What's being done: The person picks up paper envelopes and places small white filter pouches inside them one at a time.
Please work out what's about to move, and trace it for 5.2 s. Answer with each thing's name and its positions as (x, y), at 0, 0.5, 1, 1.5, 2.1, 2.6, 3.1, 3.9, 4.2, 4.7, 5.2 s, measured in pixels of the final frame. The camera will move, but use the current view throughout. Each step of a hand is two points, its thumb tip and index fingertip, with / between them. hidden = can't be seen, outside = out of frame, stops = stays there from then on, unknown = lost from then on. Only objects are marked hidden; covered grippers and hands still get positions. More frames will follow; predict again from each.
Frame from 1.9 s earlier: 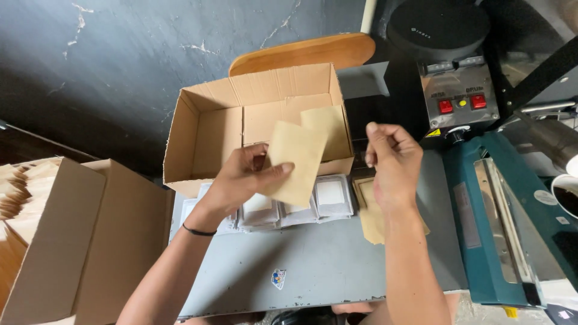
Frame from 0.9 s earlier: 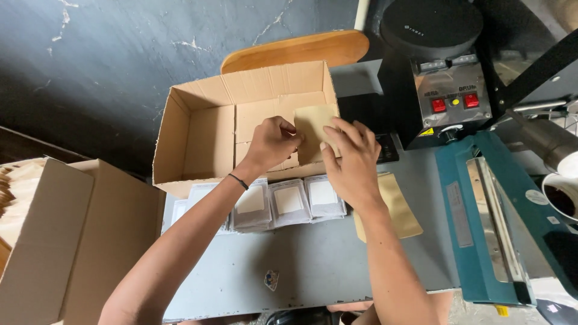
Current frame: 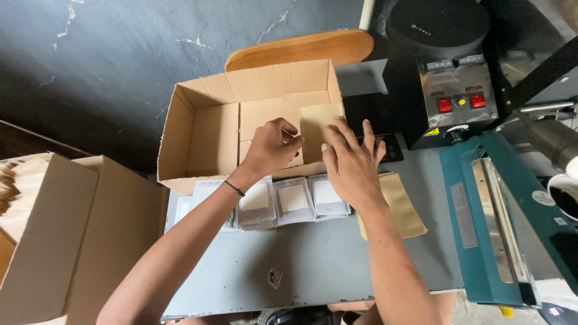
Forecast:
brown paper envelope: (397, 206) (397, 206) (397, 206) (387, 206) (382, 217) (283, 186) (222, 142) (193, 154) (196, 152) (194, 151) (216, 144)
left hand: (298, 140)/(293, 134) (292, 196)/(292, 186) (353, 261)/(361, 242) (371, 266)/(377, 237) (366, 268)/(374, 239) (333, 237)/(320, 192) (251, 153)/(253, 164) (253, 169)/(258, 162) (250, 169)/(256, 167) (249, 174)/(254, 172) (229, 164)/(226, 153)
right hand: (327, 148)/(327, 130) (337, 143)/(345, 164) (389, 219)/(401, 209) (386, 216)/(415, 205) (415, 219)/(414, 215) (337, 170)/(352, 161) (267, 154)/(260, 139) (261, 160)/(252, 153) (250, 178)/(255, 153) (256, 177)/(255, 153) (289, 155)/(284, 145)

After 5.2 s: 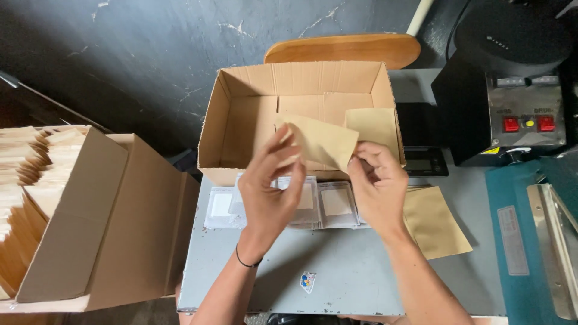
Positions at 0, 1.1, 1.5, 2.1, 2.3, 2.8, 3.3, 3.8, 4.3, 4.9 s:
brown paper envelope: (318, 142) (318, 149) (317, 150) (321, 139) (295, 156) (280, 161) (283, 152) (276, 155) (282, 158) (295, 164)
left hand: (300, 163)/(300, 150) (279, 150)/(285, 151) (277, 150)/(281, 150) (250, 136)/(248, 129) (270, 140)/(278, 124) (248, 136)/(257, 119) (277, 142)/(309, 134) (268, 143)/(302, 138) (281, 148)/(302, 142) (296, 155)/(315, 144)
right hand: (355, 159)/(353, 148) (350, 155)/(353, 158) (351, 159)/(351, 164) (351, 156)/(348, 163) (329, 174)/(326, 177) (305, 195)/(306, 198) (307, 198)/(299, 189) (316, 193)/(292, 184) (397, 170)/(392, 163) (365, 212)/(394, 199)

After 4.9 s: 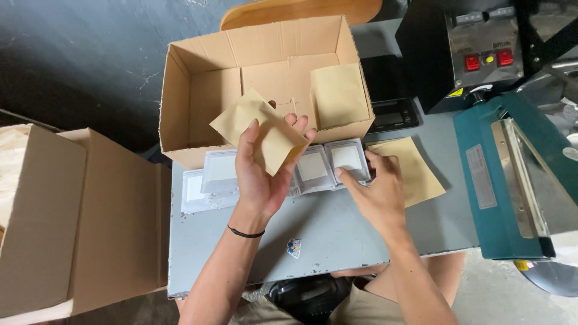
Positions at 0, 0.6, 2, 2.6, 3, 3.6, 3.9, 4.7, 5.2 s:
brown paper envelope: (258, 131) (264, 130) (212, 122) (221, 121) (225, 120) (236, 122) (242, 122) (264, 115) (247, 137)
white filter pouch: (347, 160) (350, 158) (284, 129) (279, 152) (281, 155) (283, 159) (286, 162) (300, 160) (269, 178)
left hand: (256, 120)/(278, 108) (263, 120)/(284, 111) (200, 109)/(222, 89) (210, 109)/(233, 86) (216, 109)/(240, 84) (233, 112)/(247, 82) (244, 118)/(253, 84) (266, 126)/(269, 103) (223, 113)/(264, 91)
right hand: (340, 172)/(366, 155) (338, 171)/(361, 160) (298, 130)/(296, 113) (292, 155)/(291, 129) (293, 156)/(292, 130) (294, 157)/(299, 131) (295, 156)/(303, 133) (301, 145)/(307, 132) (288, 155)/(263, 159)

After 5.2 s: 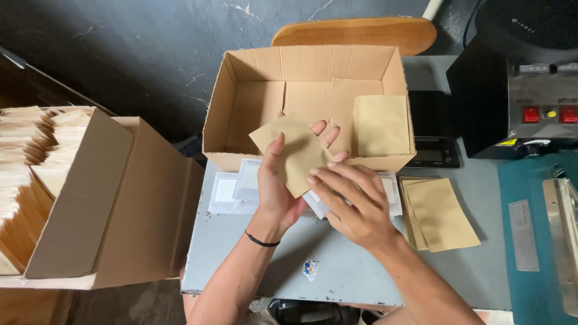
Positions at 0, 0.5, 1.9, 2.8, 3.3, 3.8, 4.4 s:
brown paper envelope: (293, 154) (293, 153) (293, 153) (297, 153) (298, 153) (307, 152) (353, 124)
white filter pouch: (317, 203) (314, 190) (310, 188) hidden hidden hidden hidden
left hand: (276, 129)/(316, 113) (275, 130)/(275, 107) (272, 130)/(276, 109) (280, 129)/(283, 109) (283, 131)/(286, 107) (305, 140)/(331, 120) (340, 159)/(338, 161)
right hand: (332, 181)/(308, 180) (333, 178)/(320, 182) (318, 182)/(315, 178) (315, 190)/(320, 175) (316, 191)/(322, 179) (344, 180)/(361, 166) (349, 157)/(349, 167)

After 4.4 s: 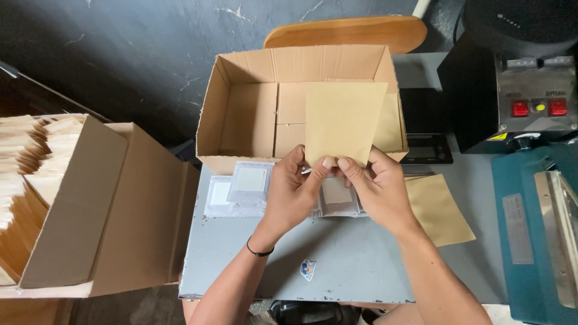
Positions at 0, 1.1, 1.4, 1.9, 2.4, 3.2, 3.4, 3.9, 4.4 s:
brown paper envelope: (341, 124) (336, 123) (336, 123) (355, 189) (333, 152) (371, 121) stops
left hand: (330, 159)/(329, 161) (332, 158)/(332, 162) (334, 157)/(332, 164) (320, 163)/(311, 136) (322, 145)/(315, 149) (365, 116)/(355, 120) (363, 124)/(356, 119) (357, 126)/(354, 119) (359, 131)/(356, 126)
right hand: (340, 157)/(340, 167) (341, 158)/(343, 172) (343, 159)/(343, 172) (364, 156)/(364, 151) (355, 155)/(358, 168) (434, 121)/(434, 123) (422, 125)/(426, 118) (399, 140)/(393, 117) (399, 142)/(394, 115)

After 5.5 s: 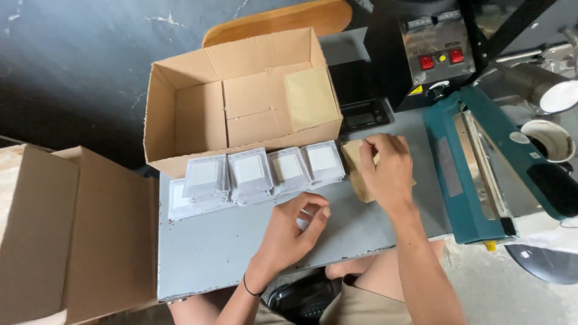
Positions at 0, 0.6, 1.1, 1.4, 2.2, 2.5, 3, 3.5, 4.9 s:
brown paper envelope: (365, 163) (365, 163) (379, 164) (379, 156) (247, 98) (247, 97) (240, 99) (240, 99) (250, 111)
left hand: (326, 212)/(328, 206) (371, 211)/(374, 186) (371, 213)/(373, 188) (369, 205)/(374, 188) (253, 111)/(261, 110) (266, 125)/(262, 117) (265, 129)/(259, 120) (263, 129)/(257, 119) (213, 118)/(216, 111)
right hand: (368, 144)/(368, 150) (378, 175)/(406, 157) (385, 172)/(398, 165) (395, 158)/(404, 165) (265, 110)/(257, 100) (271, 120)/(265, 113) (269, 130)/(264, 118) (267, 138)/(263, 124) (294, 116)/(302, 114)

